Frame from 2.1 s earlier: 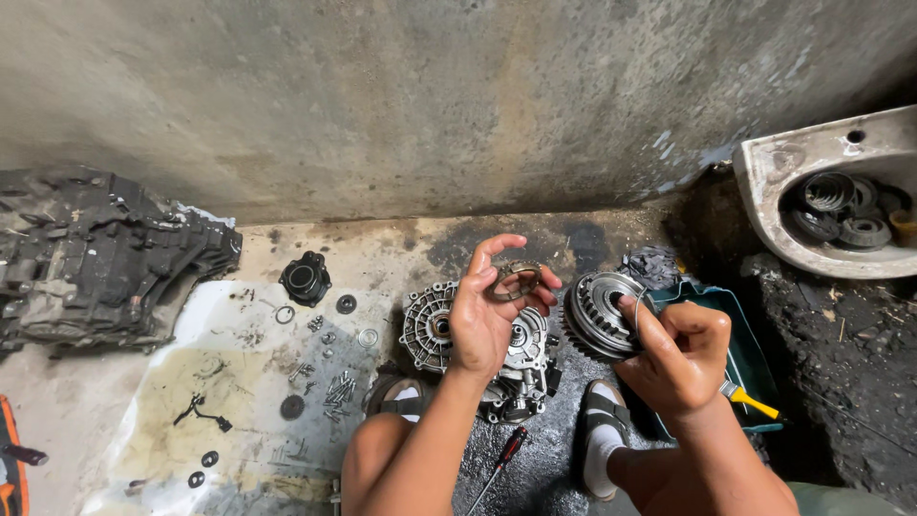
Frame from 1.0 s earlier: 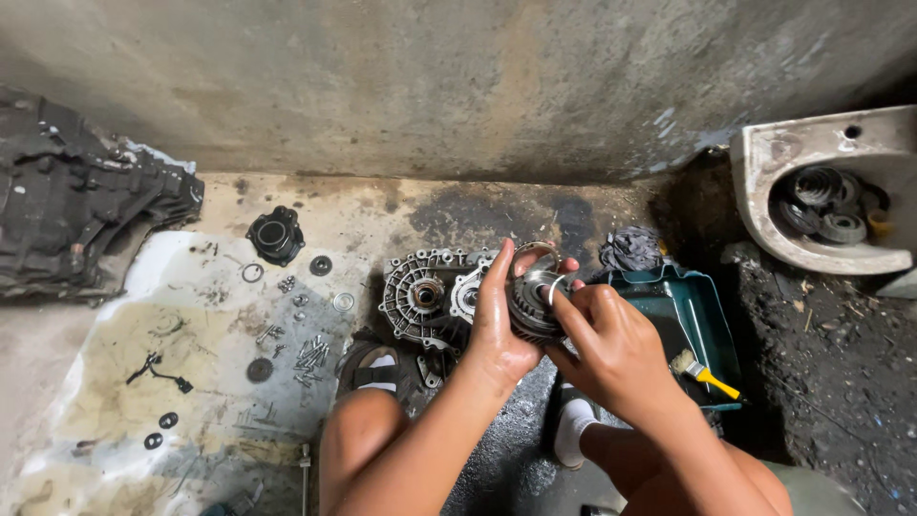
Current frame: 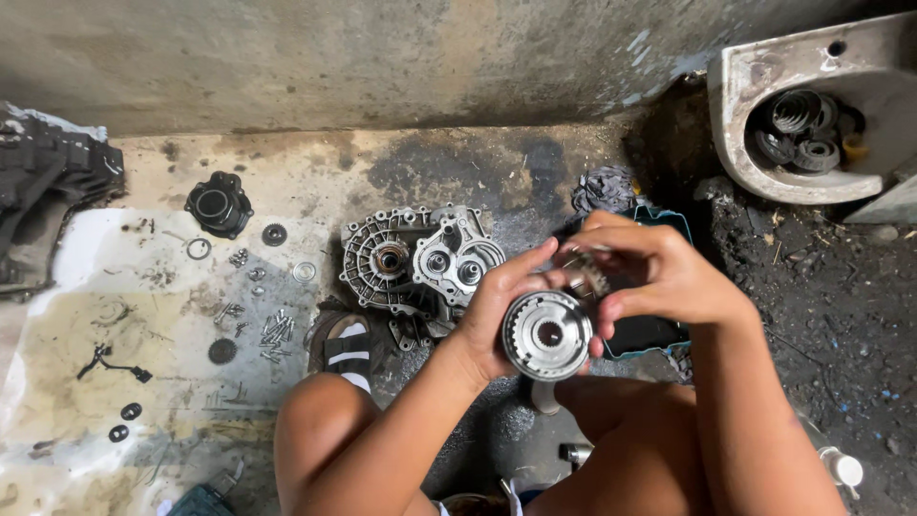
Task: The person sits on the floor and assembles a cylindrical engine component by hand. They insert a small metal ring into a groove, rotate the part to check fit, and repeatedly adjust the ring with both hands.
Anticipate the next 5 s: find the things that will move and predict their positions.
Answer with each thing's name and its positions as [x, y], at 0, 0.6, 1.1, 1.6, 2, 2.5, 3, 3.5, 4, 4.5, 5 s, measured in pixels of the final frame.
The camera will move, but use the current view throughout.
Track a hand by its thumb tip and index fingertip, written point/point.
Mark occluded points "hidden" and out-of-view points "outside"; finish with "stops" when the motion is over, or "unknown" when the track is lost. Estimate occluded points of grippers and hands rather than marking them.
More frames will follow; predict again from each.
steel synchronizer hub gear: [547, 335] [550, 271] [532, 255] [511, 263] [486, 259] [437, 244] [475, 254] [440, 258] [446, 280] [446, 281] [438, 285]
brass toothed synchronizer ring: [582, 277] [551, 256] [521, 245] [507, 256] [503, 254] [477, 241] [483, 247] [444, 257] [448, 280] [446, 281] [439, 286]
thin wire spring ring: hidden [577, 242] [544, 212] [536, 227] [535, 223] [535, 219] [548, 215] [561, 210] [557, 217] hidden hidden
left hand: [547, 242]/[596, 289] [540, 212]/[560, 225] [522, 197]/[534, 207] [501, 206]/[511, 212] [463, 213]/[482, 215] [402, 222]/[437, 199] [406, 223]/[456, 209] [403, 206]/[440, 209] [414, 232]/[451, 236] [413, 236]/[448, 238] [402, 246]/[437, 244]
right hand: [602, 324]/[567, 256] [539, 308]/[556, 218] [527, 295]/[533, 202] [501, 293]/[523, 217] [504, 289]/[531, 230] [502, 284]/[520, 205] [500, 266]/[532, 230] [574, 212]/[552, 201] [559, 258]/[562, 244] [546, 263]/[548, 258] [474, 302]/[470, 317]

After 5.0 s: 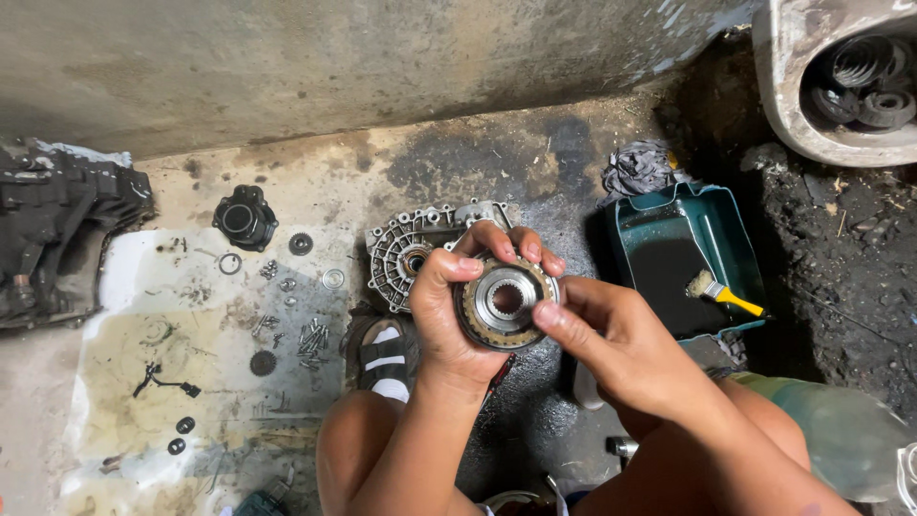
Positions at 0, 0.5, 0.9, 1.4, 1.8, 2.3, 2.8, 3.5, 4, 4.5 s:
steel synchronizer hub gear: [506, 302] [520, 286] [538, 272] [485, 270] [518, 274] [547, 305] [426, 283] [429, 284] [479, 297] [501, 296]
brass toothed synchronizer ring: [507, 302] [522, 285] [541, 266] [482, 266] [522, 273] [605, 291] [522, 276] hidden hidden hidden
left hand: [465, 264]/[501, 259] [477, 251]/[525, 230] [473, 253]/[542, 204] [452, 261]/[485, 219] [483, 233]/[530, 225] [527, 252]/[573, 243] [376, 243]/[436, 230] [385, 243]/[437, 233] [443, 252]/[497, 246] [467, 251]/[523, 249]
right hand: [541, 313]/[534, 326] [554, 282]/[550, 316] [568, 264]/[544, 292] [545, 322]/[538, 339] [568, 334]/[590, 229] [582, 348]/[601, 245] [517, 303]/[531, 254] [536, 250]/[524, 231] [597, 244]/[595, 238] [636, 254]/[654, 275]

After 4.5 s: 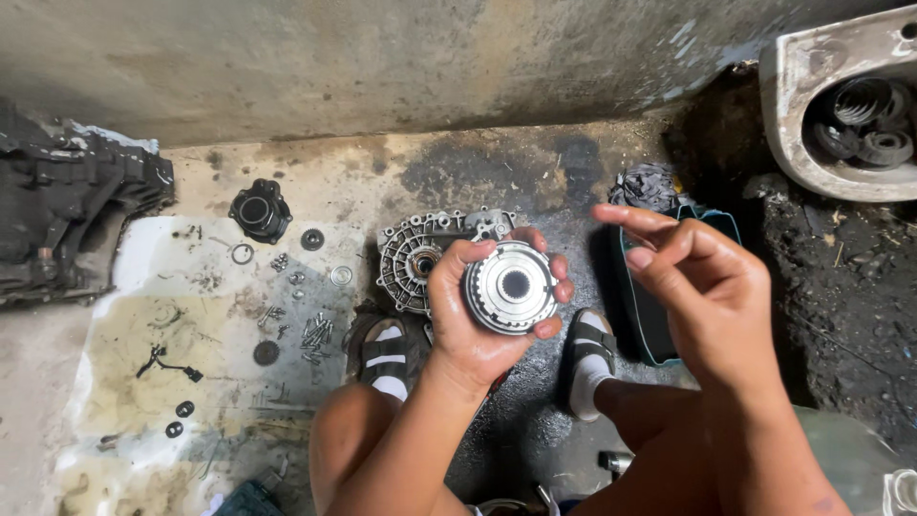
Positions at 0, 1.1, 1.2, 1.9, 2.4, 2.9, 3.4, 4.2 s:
steel synchronizer hub gear: [510, 288] [492, 287] [494, 286] [500, 288] [502, 290] [521, 299] [539, 305] [555, 287]
thin wire spring ring: hidden [635, 262] [645, 260] [637, 263] [638, 258] [613, 290] [579, 299] [565, 264]
left hand: [481, 244]/[533, 245] [460, 242]/[513, 244] [462, 243]/[514, 243] [469, 243]/[519, 246] [474, 246]/[522, 246] [496, 253]/[550, 257] [517, 259]/[571, 254] [530, 251]/[574, 241]
right hand: [637, 256]/[653, 275] [648, 285]/[618, 255] [647, 285]/[618, 249] [703, 244]/[602, 258] [667, 269]/[631, 245] [588, 355]/[601, 252] [571, 356]/[587, 269] [555, 310]/[563, 265]

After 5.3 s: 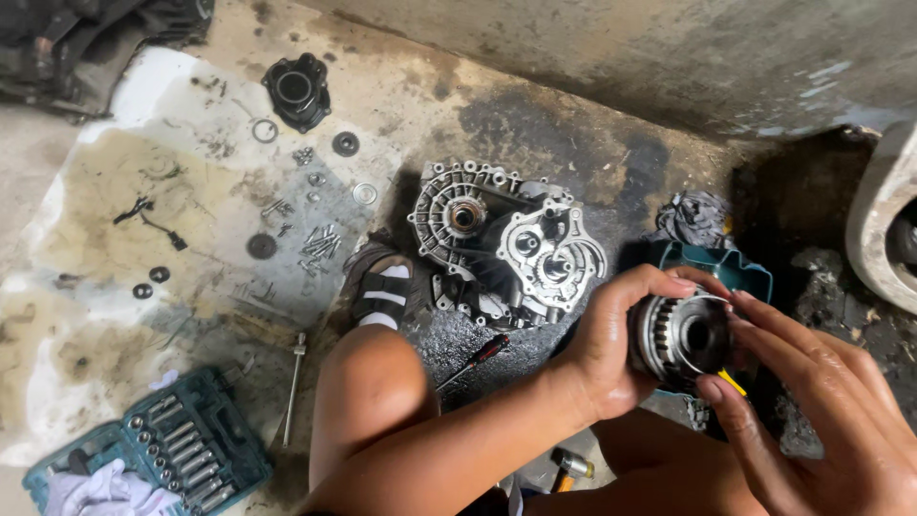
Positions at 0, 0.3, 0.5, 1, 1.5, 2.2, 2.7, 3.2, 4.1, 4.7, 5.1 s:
steel synchronizer hub gear: [683, 337] [660, 344] [654, 350] [652, 347] [652, 351] [642, 337] [637, 335] [639, 329] [597, 305] [592, 306] [593, 312]
thin wire spring ring: [706, 324] [699, 338] [688, 344] [683, 342] [692, 346] [683, 334] [671, 326] [666, 336] hidden hidden hidden
left hand: [672, 287]/[711, 297] [651, 294]/[701, 304] [644, 304]/[687, 310] [645, 304]/[684, 304] [642, 313]/[682, 305] [630, 310]/[672, 285] [621, 312]/[665, 289] [620, 296]/[660, 282] [571, 265]/[624, 262] [565, 274]/[616, 260] [569, 284]/[613, 263]
right hand: [706, 387]/[737, 327] [708, 404]/[704, 355] [682, 419]/[676, 360] [670, 400]/[711, 337] [671, 388]/[728, 332] [656, 397]/[726, 323] [650, 387]/[719, 307] [645, 399]/[710, 309] [596, 345]/[672, 276] [580, 346]/[657, 275] [587, 357]/[654, 271]

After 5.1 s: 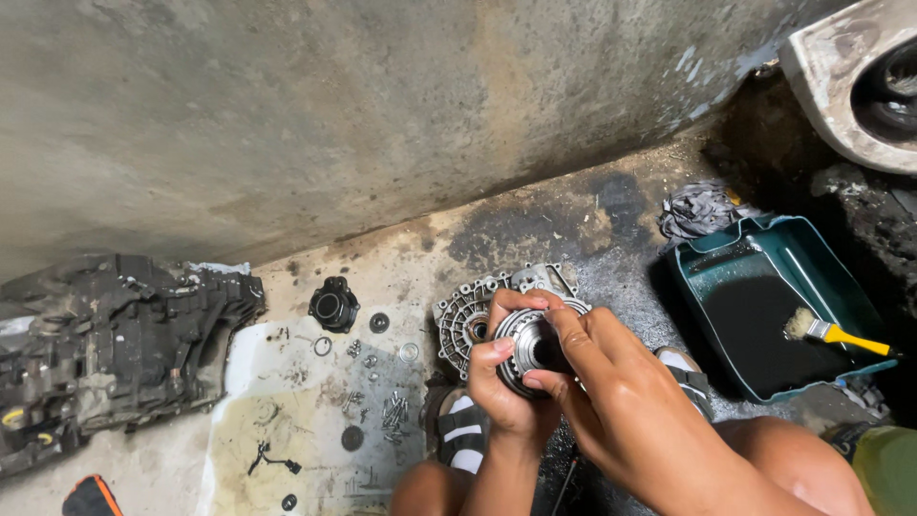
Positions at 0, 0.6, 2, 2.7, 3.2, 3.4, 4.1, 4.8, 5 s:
steel synchronizer hub gear: [534, 353] [517, 344] [603, 365] [600, 367] [572, 346] [561, 339] [547, 335] [554, 340] [568, 346]
thin wire spring ring: hidden hidden [608, 345] [615, 374] [603, 355] [596, 357] [601, 346] [611, 346] [601, 354]
left hand: [499, 342]/[532, 309] [482, 331]/[517, 302] [569, 328]/[615, 318] [565, 334]/[622, 327] [529, 319]/[582, 311] [519, 318]/[570, 304] [506, 315]/[550, 294] [514, 316]/[563, 303] [531, 320]/[579, 306]
right hand: [545, 388]/[547, 301] [525, 381]/[534, 293] [635, 358]/[618, 320] [653, 376]/[650, 358] [644, 367]/[643, 350] [634, 368]/[633, 351] [649, 370]/[651, 364] [652, 352]/[659, 345] [635, 350]/[647, 334]

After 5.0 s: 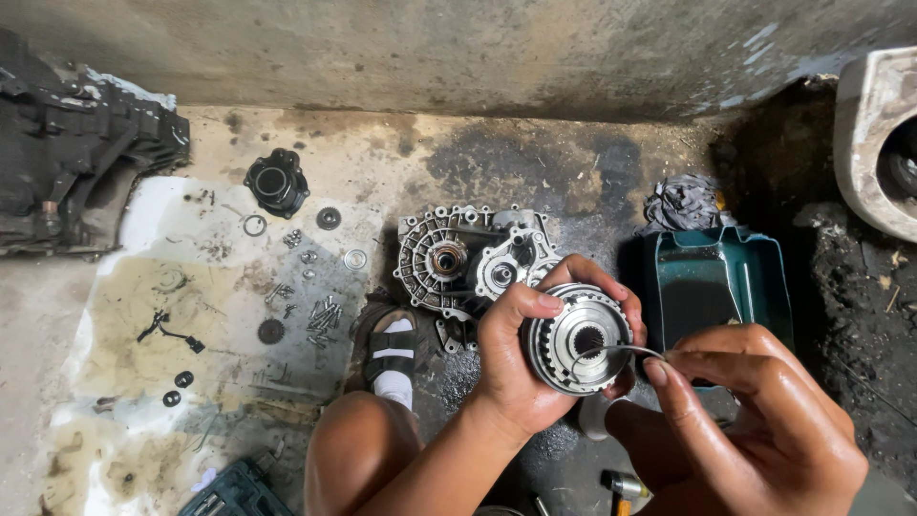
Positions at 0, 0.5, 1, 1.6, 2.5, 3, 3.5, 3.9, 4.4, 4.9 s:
steel synchronizer hub gear: [580, 338] [599, 365] [597, 367] [585, 367] [576, 367] [571, 344] [598, 348] [591, 347] [594, 339] [637, 328]
thin wire spring ring: [616, 358] [658, 357] [623, 356] [608, 359] [599, 328] [595, 314] [632, 316] [662, 317] [614, 304] [653, 294]
left hand: [548, 297]/[604, 296] [575, 315]/[634, 319] [574, 312]/[634, 322] [559, 315]/[622, 325] [546, 317]/[611, 321] [540, 300]/[590, 294] [566, 315]/[613, 295] [552, 310]/[609, 299] [566, 309]/[607, 286] [613, 305]/[617, 325]
right hand: [657, 367]/[680, 355] [688, 352]/[697, 319] [648, 357]/[669, 344] [625, 359]/[651, 361] [616, 351]/[629, 342] [614, 328]/[621, 317] [635, 323]/[635, 317] [696, 318]/[685, 312] [638, 300]/[625, 314] [692, 297]/[679, 303]

